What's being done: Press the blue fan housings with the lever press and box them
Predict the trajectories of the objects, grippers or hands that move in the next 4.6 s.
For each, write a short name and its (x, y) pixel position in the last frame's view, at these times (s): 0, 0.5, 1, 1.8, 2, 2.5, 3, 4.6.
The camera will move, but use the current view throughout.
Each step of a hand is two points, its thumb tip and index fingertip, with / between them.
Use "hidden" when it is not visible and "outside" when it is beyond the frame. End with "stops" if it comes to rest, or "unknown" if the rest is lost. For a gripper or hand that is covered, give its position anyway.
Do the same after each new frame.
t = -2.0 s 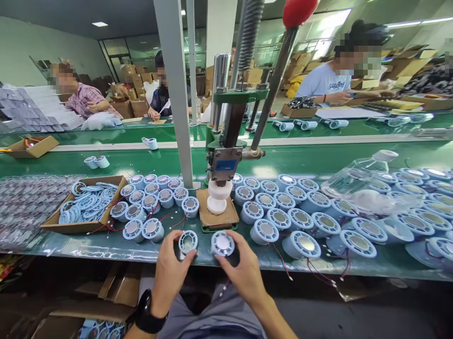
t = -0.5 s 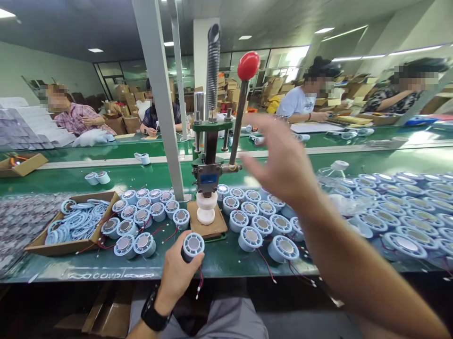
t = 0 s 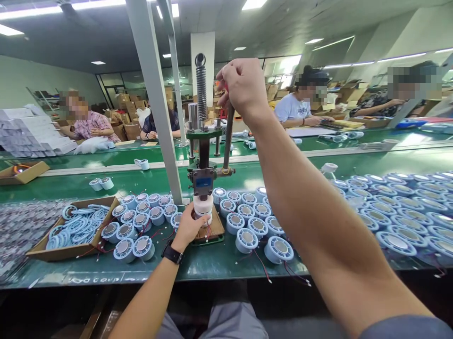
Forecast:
press lever with red knob: (229, 118) (255, 182) (220, 125) stops
blue fan housing: (202, 216) (204, 219) (173, 240) (168, 248) (168, 235) stops
blue fan housing: (143, 248) (143, 248) (143, 248) (143, 248) (143, 248) (143, 245) (150, 307) (191, 263)
blue grille ring: hidden hidden hidden hidden hidden hidden (117, 260) (191, 259)
left hand: (211, 216)/(205, 202) (207, 223)/(195, 200) (185, 256)/(183, 232) (167, 280)/(167, 242) (103, 257)/(119, 234) (97, 225)/(91, 227) (108, 259)/(109, 249) (193, 265)/(186, 241)
right hand: (248, 53)/(220, 82) (266, 191)/(256, 188) (198, 215)/(220, 190) (171, 234)/(164, 226) (173, 252)/(157, 240) (137, 259)/(130, 251) (148, 322)/(142, 307) (194, 265)/(191, 244)

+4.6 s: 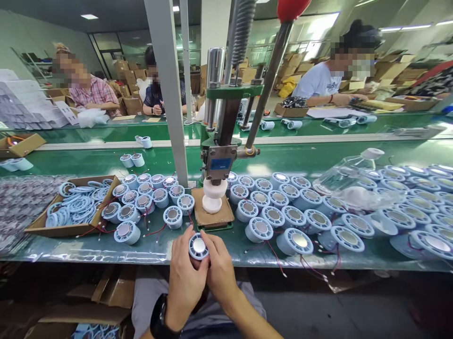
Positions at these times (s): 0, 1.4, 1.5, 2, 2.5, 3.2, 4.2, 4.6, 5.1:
press lever with red knob: (273, 71) (300, 180) (309, 163) (269, 70) stops
blue fan housing: (198, 250) (212, 201) (213, 202) (181, 247) (169, 213) stops
blue fan housing: hidden hidden hidden hidden hidden (178, 231) (224, 243) (209, 251) (207, 247)
blue grille ring: (198, 246) hidden hidden (179, 248) hidden hidden hidden hidden hidden
blue grille ring: hidden hidden hidden hidden hidden (59, 195) (184, 242) (207, 247) (205, 244)
left hand: (200, 252)/(193, 228) (219, 204)/(200, 181) (219, 203)/(199, 180) (180, 258)/(175, 232) (110, 222)/(117, 210) (72, 201)/(70, 203) (185, 250)/(178, 223) (203, 258)/(198, 226) (204, 252)/(199, 221)
right hand: (201, 252)/(198, 231) (383, 250)/(274, 215) (385, 196)/(272, 186) (252, 94)/(245, 58) (169, 197)/(172, 185) (190, 234)/(177, 222) (219, 248)/(221, 232) (212, 254)/(211, 230) (206, 251)/(209, 230)

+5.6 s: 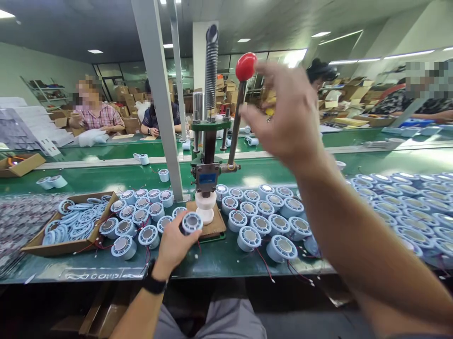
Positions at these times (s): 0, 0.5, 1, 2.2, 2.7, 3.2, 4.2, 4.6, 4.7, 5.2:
press lever with red knob: (239, 108) (245, 117) (263, 157) (238, 116) stops
blue fan housing: (191, 224) (205, 210) (206, 215) (177, 218) stops
blue fan housing: hidden hidden hidden hidden hidden (248, 167) (192, 256) stops
blue grille ring: hidden hidden hidden hidden hidden (179, 256) (192, 254) stops
left hand: (198, 232)/(193, 215) (214, 217)/(206, 199) (211, 215)/(191, 194) (118, 218)/(129, 209) (80, 215)/(82, 218) (170, 256)/(175, 244) (189, 263)/(189, 232) (188, 265)/(186, 231) (189, 265)/(186, 231) (192, 262)/(190, 239)
right hand: (242, 115)/(246, 83) (264, 66)/(239, 82) (288, 132)/(267, 141) unknown

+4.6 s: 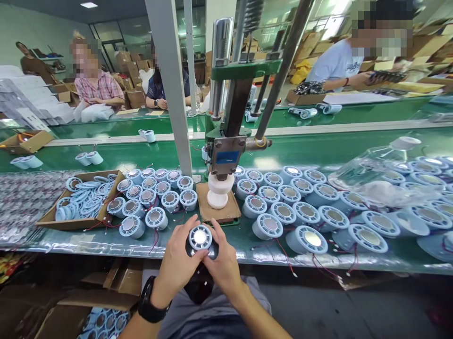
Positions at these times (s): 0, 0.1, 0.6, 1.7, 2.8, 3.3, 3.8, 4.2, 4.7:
blue fan housing: (200, 239) (201, 239) (201, 240) (219, 200) (188, 222) (184, 217) stops
blue fan housing: hidden hidden hidden hidden hidden hidden hidden (230, 246) (240, 243)
blue grille ring: hidden hidden hidden hidden hidden hidden hidden (203, 264) (205, 246)
left hand: (198, 249)/(196, 215) (199, 248)/(196, 215) (202, 247)/(200, 223) (230, 209)/(214, 179) (187, 232)/(193, 215) (121, 218)/(135, 201) (87, 194)/(90, 195) (193, 252)/(209, 249) (205, 254)/(206, 233)
right hand: (205, 248)/(211, 219) (207, 249)/(213, 217) (218, 240)/(206, 213) unknown

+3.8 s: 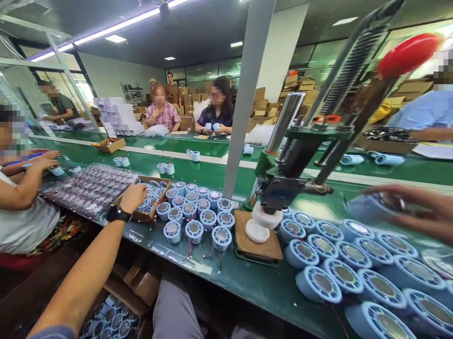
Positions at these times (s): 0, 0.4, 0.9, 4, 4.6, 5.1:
blue fan housing: hidden (271, 286) (282, 288) hidden (232, 254) (230, 252)
blue grille ring: hidden (241, 292) (241, 275) hidden hidden hidden
left hand: (150, 191)/(151, 192) (232, 275)/(249, 279) (240, 284)/(243, 261) unknown

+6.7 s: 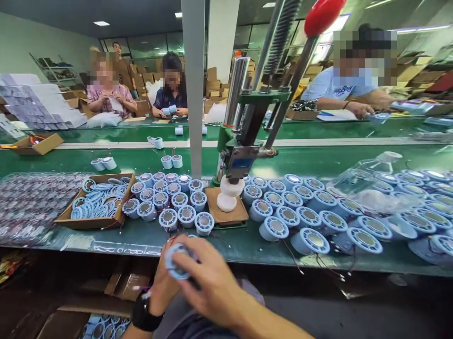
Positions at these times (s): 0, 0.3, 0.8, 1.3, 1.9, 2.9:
press lever with red knob: (295, 80) (295, 80) (295, 80) (295, 80) (295, 80) (286, 82)
blue fan housing: (180, 261) (252, 244) (247, 239) (231, 240) (230, 241) (216, 195)
blue grille ring: (192, 243) (192, 245) (196, 244) (176, 248) (234, 236) (220, 192)
left hand: (191, 253)/(195, 240) (192, 252)/(194, 233) (196, 251)/(192, 230) (181, 252)/(170, 225) (230, 247)/(229, 222) (229, 201)/(222, 185)
right hand: (180, 274)/(169, 257) (262, 252)/(246, 243) (244, 243)/(247, 227) (234, 244)/(235, 226) (239, 247)/(239, 226) outside/(302, 28)

